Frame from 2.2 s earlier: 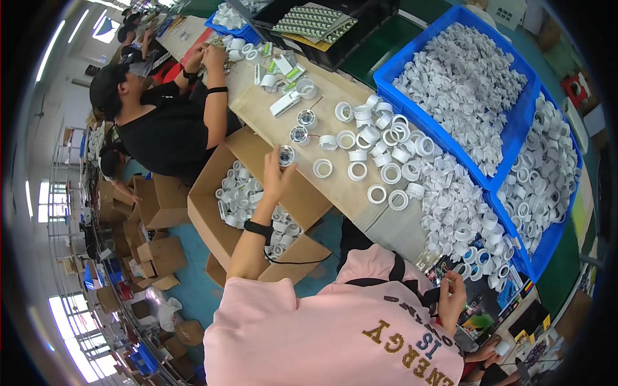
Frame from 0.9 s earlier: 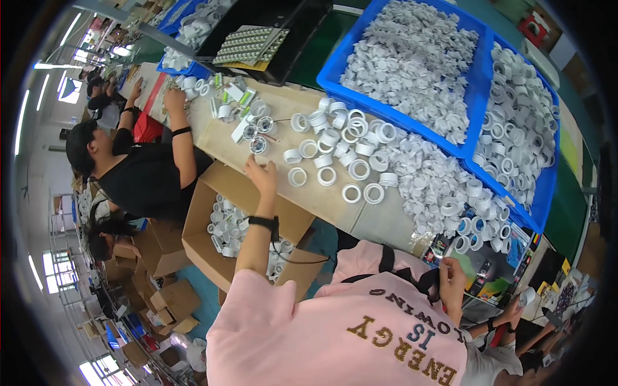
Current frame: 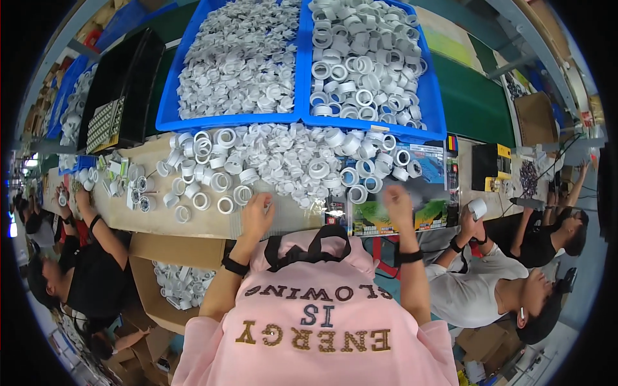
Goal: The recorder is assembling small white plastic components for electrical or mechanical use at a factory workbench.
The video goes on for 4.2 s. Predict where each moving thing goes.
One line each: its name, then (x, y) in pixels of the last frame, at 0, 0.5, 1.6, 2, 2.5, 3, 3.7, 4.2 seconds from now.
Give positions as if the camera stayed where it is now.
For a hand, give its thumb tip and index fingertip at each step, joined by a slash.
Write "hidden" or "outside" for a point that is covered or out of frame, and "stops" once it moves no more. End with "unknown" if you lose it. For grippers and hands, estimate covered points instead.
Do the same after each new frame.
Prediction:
white round housing with red wire: hidden hidden (305, 185) (302, 188) (307, 185) (303, 203) (294, 216) (288, 218)
left hand: (272, 205)/(268, 198) (293, 195)/(286, 185) (282, 180)/(290, 188) (299, 175)/(308, 180) (292, 176)/(303, 177) (288, 184)/(303, 189) (275, 197)/(295, 201) (268, 203)/(288, 207)
right hand: (385, 192)/(387, 189) (420, 165)/(426, 172) (311, 199)/(304, 169) (304, 208)/(297, 177) (311, 203)/(307, 172) (307, 218)/(297, 193) (301, 229)/(289, 201) (296, 229)/(288, 203)

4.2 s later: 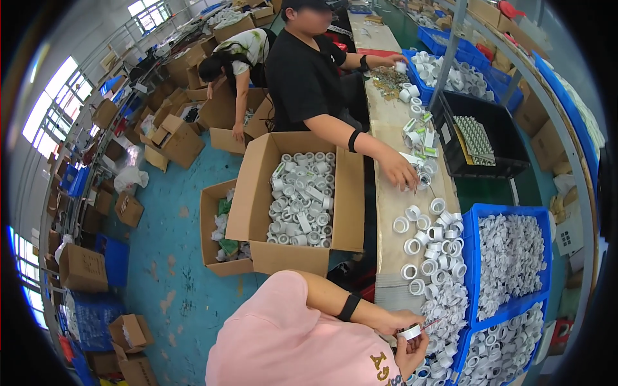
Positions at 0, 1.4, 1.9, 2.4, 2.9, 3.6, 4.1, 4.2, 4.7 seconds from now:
white round housing with red wire: (411, 332) (400, 331) (396, 336) (400, 332) (410, 332) (414, 335) (421, 333) (420, 332) (420, 324)
left hand: (426, 317)/(421, 332) (418, 308)/(415, 326) (415, 322)/(411, 337) (411, 326)/(406, 329) (426, 324)/(412, 337) (434, 328)/(424, 333) (424, 339)/(430, 329) (422, 339)/(427, 329) (425, 328)/(424, 322)
right hand: (402, 338)/(421, 329) (387, 340)/(414, 327) (384, 346)/(414, 335) (433, 364)/(445, 359) (445, 365)/(447, 372) (420, 343)/(437, 333) (427, 344)/(436, 333) (425, 345)/(436, 335) (413, 342)/(433, 331)

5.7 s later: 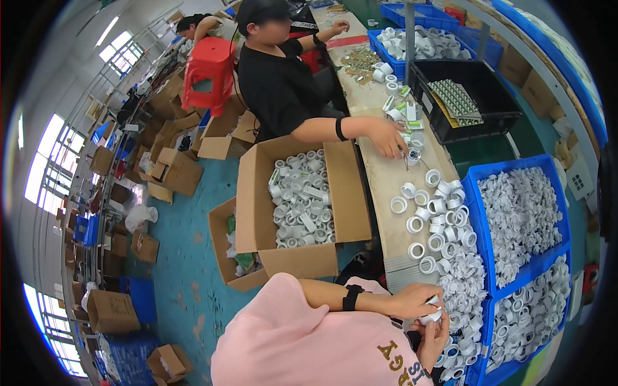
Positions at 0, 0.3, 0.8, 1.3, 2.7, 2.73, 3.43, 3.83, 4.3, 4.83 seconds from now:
white round housing with red wire: (432, 302) (432, 301) (427, 315) (427, 307) (424, 305) (424, 303) (432, 308) (430, 312) (421, 290) (436, 304)
white plastic ring cap: (432, 316) (433, 313) (433, 317) (426, 313) (427, 315) (426, 315) (420, 313) (421, 316) (422, 286) (422, 307)
left hand: (437, 306)/(437, 299) (437, 304)/(435, 298) (438, 300)/(431, 302) (430, 293)/(428, 303) (421, 294)/(421, 300) (422, 287)/(420, 294) (429, 295)/(429, 296) (428, 303)/(429, 302) (422, 272)/(427, 287) (437, 278)/(434, 295)
right hand: (430, 321)/(438, 309) (433, 318)/(441, 308) (431, 322)/(435, 314) (418, 322)/(428, 314) (434, 316)/(430, 319) (433, 317)/(428, 320) (430, 315)/(418, 316) (429, 318)/(416, 315) (420, 308)/(438, 306) (410, 312)/(436, 304)

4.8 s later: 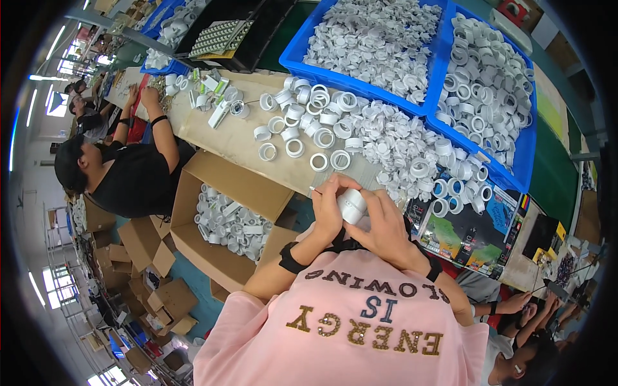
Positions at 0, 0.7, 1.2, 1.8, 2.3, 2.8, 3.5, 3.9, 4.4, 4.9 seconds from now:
white round housing with red wire: (349, 203) (339, 193) (287, 186) (237, 148) (249, 126) (249, 126) (249, 126) hidden hidden hidden
white plastic ring cap: (355, 208) (347, 185) (297, 188) hidden hidden hidden hidden hidden hidden hidden
left hand: (335, 175)/(356, 186) (331, 179)/(352, 183) (288, 181)/(291, 180) (246, 147)/(231, 145) (260, 143)/(244, 136) (318, 195)/(313, 182) (346, 263)/(343, 262) (331, 311)/(333, 309) (333, 367)/(336, 365) (325, 360)/(330, 357)
right hand: (351, 223)/(363, 193) (349, 213)/(364, 177) (401, 217)/(408, 203) (409, 218)/(417, 207) (472, 211)/(481, 217) (485, 205)/(486, 209) (404, 200)/(405, 202) (334, 266)/(336, 267) (277, 344)/(280, 341) (252, 344)/(253, 344)

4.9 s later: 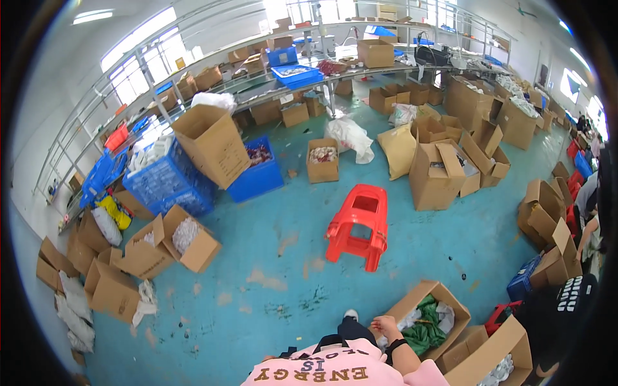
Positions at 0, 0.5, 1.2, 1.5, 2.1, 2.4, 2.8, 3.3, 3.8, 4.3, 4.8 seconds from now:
red plastic stool: (358, 227) (358, 227) (358, 227) (358, 227) (368, 214) (369, 146) (361, 101) (366, 107) (363, 112) (370, 105) (370, 105)
left hand: (283, 356)/(280, 355) (278, 287)/(279, 290) (239, 211)/(237, 213) (247, 185)/(245, 189) (267, 159)/(266, 163) (320, 132)/(320, 137) (327, 98)/(332, 104) (349, 100)/(352, 108) (356, 100)/(356, 105) (362, 111)/(360, 115) (369, 109)/(369, 112)
right hand: (375, 317)/(374, 319) (355, 239)/(354, 242) (323, 180)/(322, 180) (352, 189)/(351, 189) (376, 217)/(372, 219) (386, 149)/(383, 153) (379, 98)/(376, 100) (384, 97)/(382, 102) (382, 100)/(381, 105) (397, 124)/(398, 127) (349, 137)/(349, 142)

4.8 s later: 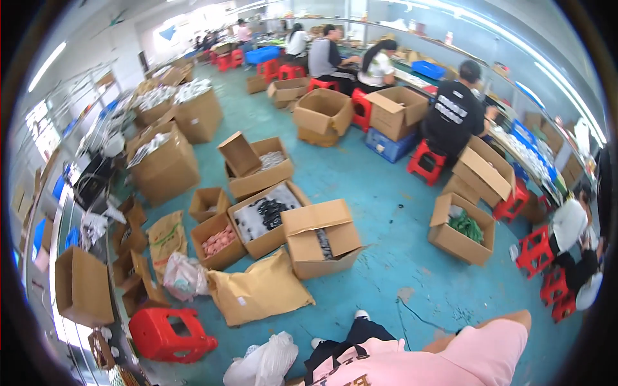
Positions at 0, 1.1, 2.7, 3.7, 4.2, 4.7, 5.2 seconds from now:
red plastic stool: (511, 201) (511, 201) (511, 201) (516, 195) (522, 201) (523, 203) (535, 181)
left hand: (297, 358)/(295, 356) (459, 308)/(453, 307) (538, 227)/(535, 228) (531, 167)/(530, 162) stops
right hand: (424, 354)/(425, 351) (506, 303)/(505, 303) (558, 274)/(557, 278) (518, 195)/(515, 203) (522, 217)/(519, 222) (521, 229)/(520, 232) (537, 222)/(536, 223)

